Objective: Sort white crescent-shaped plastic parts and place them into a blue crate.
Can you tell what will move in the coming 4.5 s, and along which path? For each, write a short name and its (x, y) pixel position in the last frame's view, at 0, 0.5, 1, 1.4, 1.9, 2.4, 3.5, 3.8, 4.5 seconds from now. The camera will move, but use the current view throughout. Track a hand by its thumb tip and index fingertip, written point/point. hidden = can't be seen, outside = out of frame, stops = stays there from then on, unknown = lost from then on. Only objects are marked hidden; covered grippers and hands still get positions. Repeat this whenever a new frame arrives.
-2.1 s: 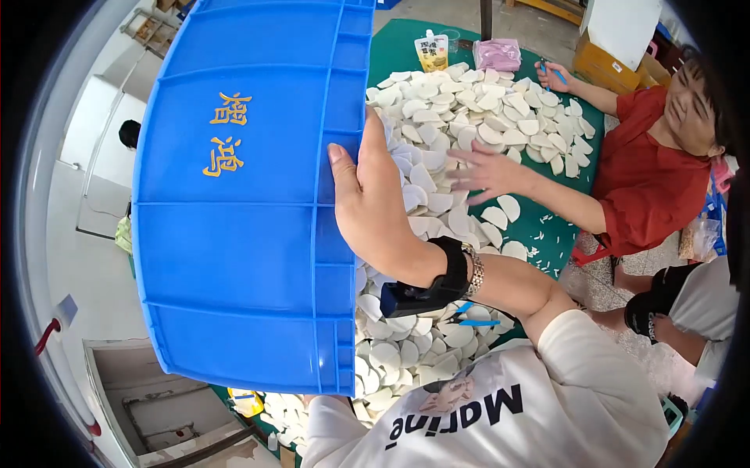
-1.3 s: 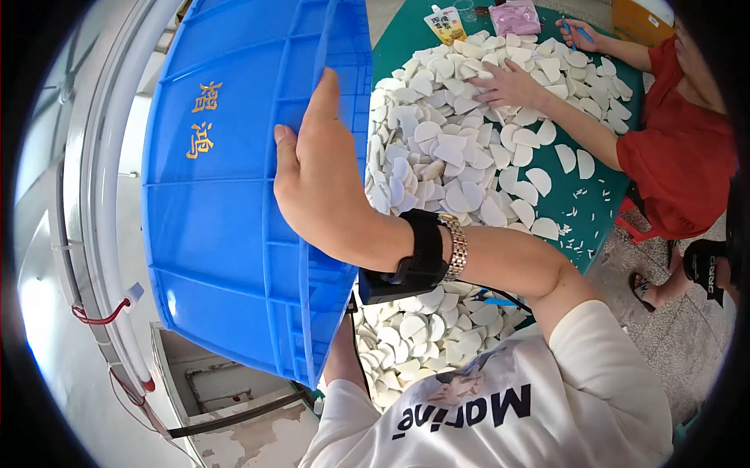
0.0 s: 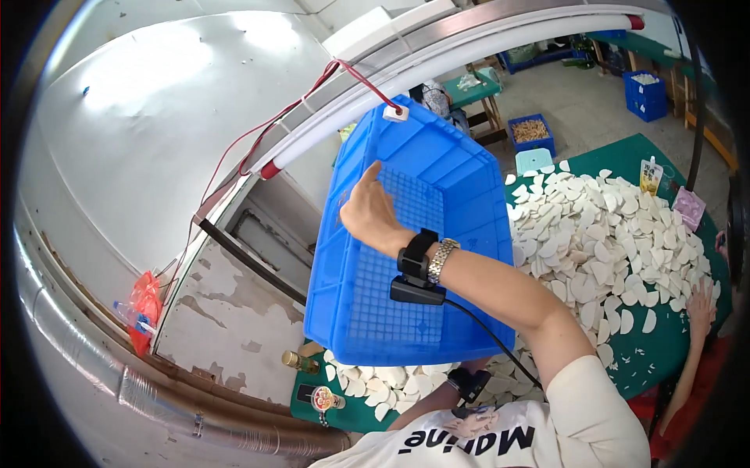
blue plastic crate: (410, 240) (396, 307) (401, 338) (415, 342) (414, 352) (358, 403) outside outside outside
blue-handled cutters: (549, 358) (549, 358) (549, 358) (549, 358) (549, 358) (541, 351) (597, 286) (604, 289) (617, 377)
left hand: (462, 256)/(477, 256) (483, 380)/(498, 374) (248, 371)/(285, 376) (307, 334)/(308, 328) (304, 337)/(309, 332) (243, 456)/(249, 442) outside outside outside
right hand: (355, 201)/(386, 163) (307, 292)/(318, 246) (289, 340)/(286, 305) (296, 382)/(298, 353) (619, 300)/(610, 293) (543, 368)/(549, 344) (598, 296)/(609, 277) (603, 296)/(613, 278) (616, 395)/(630, 375)

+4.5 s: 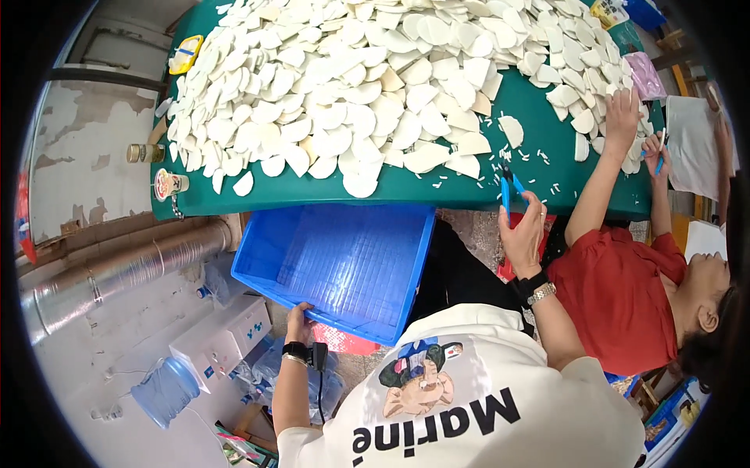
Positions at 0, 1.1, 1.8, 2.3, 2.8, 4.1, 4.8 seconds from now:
blue plastic crate: (340, 263) (368, 247) (345, 242) (333, 234) (338, 235) (343, 232) (344, 231)
blue-handled cutters: (509, 185) (536, 147) stops
left hand: (309, 303)/(311, 303) (360, 282)/(361, 282) (353, 282)/(354, 280) (344, 258)/(345, 259) (341, 257)/(341, 257) (336, 249)/(340, 251) (340, 249)/(340, 248)
right hand: (504, 210)/(526, 192) (380, 219)/(372, 203) (346, 145)/(340, 120) (353, 204)/(338, 185) (342, 98)/(343, 65) (425, 60)/(432, 29) (423, 73)/(432, 49)

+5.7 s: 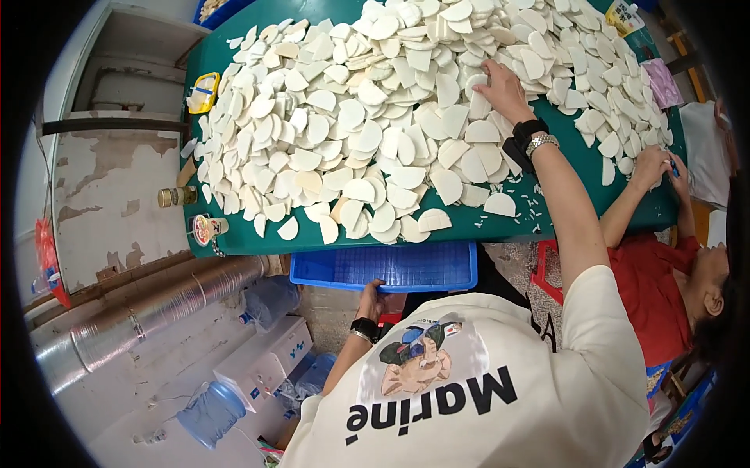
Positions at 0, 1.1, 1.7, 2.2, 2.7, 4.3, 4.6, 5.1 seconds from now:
right hand: (476, 83)/(483, 67) (440, 91)/(461, 74) (437, 69)/(461, 59) (522, 56)/(549, 49) (441, 130)/(442, 119) (425, 184)/(418, 160) (447, 148)/(450, 133) (455, 129)/(442, 111)

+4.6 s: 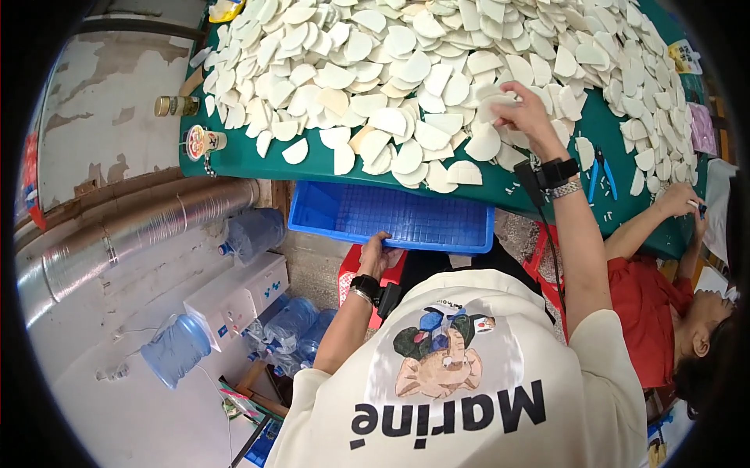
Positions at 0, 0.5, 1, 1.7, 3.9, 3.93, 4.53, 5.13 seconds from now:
blue plastic crate: (391, 216) (391, 217) (390, 217) (386, 217) (360, 219) (358, 219) (373, 216) (381, 215)
bunch of white crescent parts: hidden hidden (451, 149) (451, 137) (378, 192) (380, 199) (418, 192) (408, 191)
right hand: (495, 106)/(500, 93) (507, 90)/(498, 68) (436, 106)/(456, 96) (534, 75)/(536, 81) (387, 223)/(374, 198) (388, 237)/(373, 214) (437, 163)/(437, 157) (484, 171)/(490, 135)

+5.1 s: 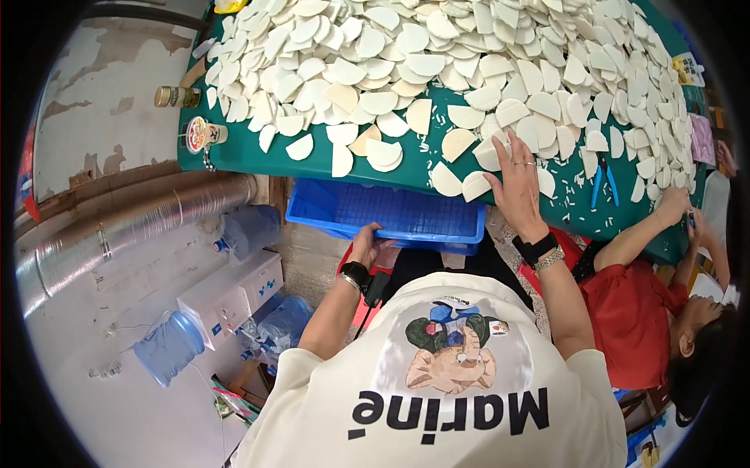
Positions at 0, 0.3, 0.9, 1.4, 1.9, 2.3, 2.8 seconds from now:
blue plastic crate: (386, 212) (391, 216) (390, 212) (408, 216) (426, 207) (426, 192) (415, 224)
bunch of white crescent parts: (413, 189) (408, 189) (402, 188) (402, 204) (421, 185) (422, 171) (412, 198)
white crescent plastic part: (490, 154) (485, 154) (559, 177) (565, 205) (589, 225) (556, 226) (459, 230)
left hand: (377, 224)/(380, 224) (382, 234)/(384, 234) (409, 233)/(410, 232) (427, 238)/(430, 243) (438, 247)/(435, 240) (446, 239)/(445, 234) (386, 263)/(392, 257)
right hand: (491, 171)/(499, 136) (498, 165)/(481, 128) (557, 183)/(561, 171) (561, 209)/(569, 199) (585, 227)/(594, 220) (553, 231)/(561, 220) (465, 240)/(466, 222)

